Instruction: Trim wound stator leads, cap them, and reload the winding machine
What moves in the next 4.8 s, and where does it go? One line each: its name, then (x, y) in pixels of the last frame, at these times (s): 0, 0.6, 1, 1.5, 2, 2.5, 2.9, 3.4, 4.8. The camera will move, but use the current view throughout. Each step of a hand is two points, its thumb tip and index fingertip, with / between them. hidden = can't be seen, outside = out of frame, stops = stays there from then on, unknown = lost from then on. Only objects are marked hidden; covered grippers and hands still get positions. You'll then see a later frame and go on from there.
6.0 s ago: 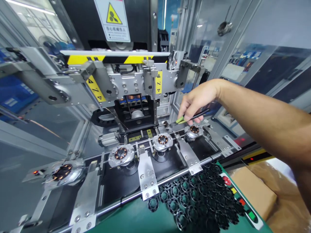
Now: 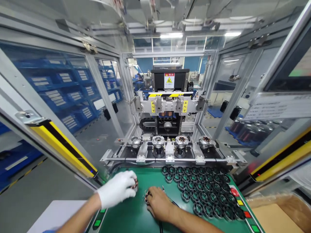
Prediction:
copper-wound stator: (135, 184) (139, 194) stops
copper-wound stator: (182, 139) (182, 139) (182, 139) (182, 140) (181, 138) (182, 136) (157, 180) (133, 203) (133, 203)
copper-wound stator: (206, 140) (206, 140) (205, 139) (204, 140) (206, 134) (184, 215) (172, 224) (147, 202) (147, 202)
left hand: (136, 191)/(134, 193) (156, 166)/(153, 165) (182, 147)/(180, 138) (181, 147)/(180, 142) (185, 144)/(182, 140) (186, 141)/(183, 138) (160, 191)/(159, 193) (132, 215)/(132, 209) (130, 227)/(126, 214)
right hand: (146, 210)/(147, 202) (185, 187)/(190, 193) (207, 144)/(205, 138) (206, 150)/(205, 143) (202, 140)/(205, 142) (175, 215)/(178, 221) outside (157, 213)/(154, 203) (130, 139)/(132, 139)

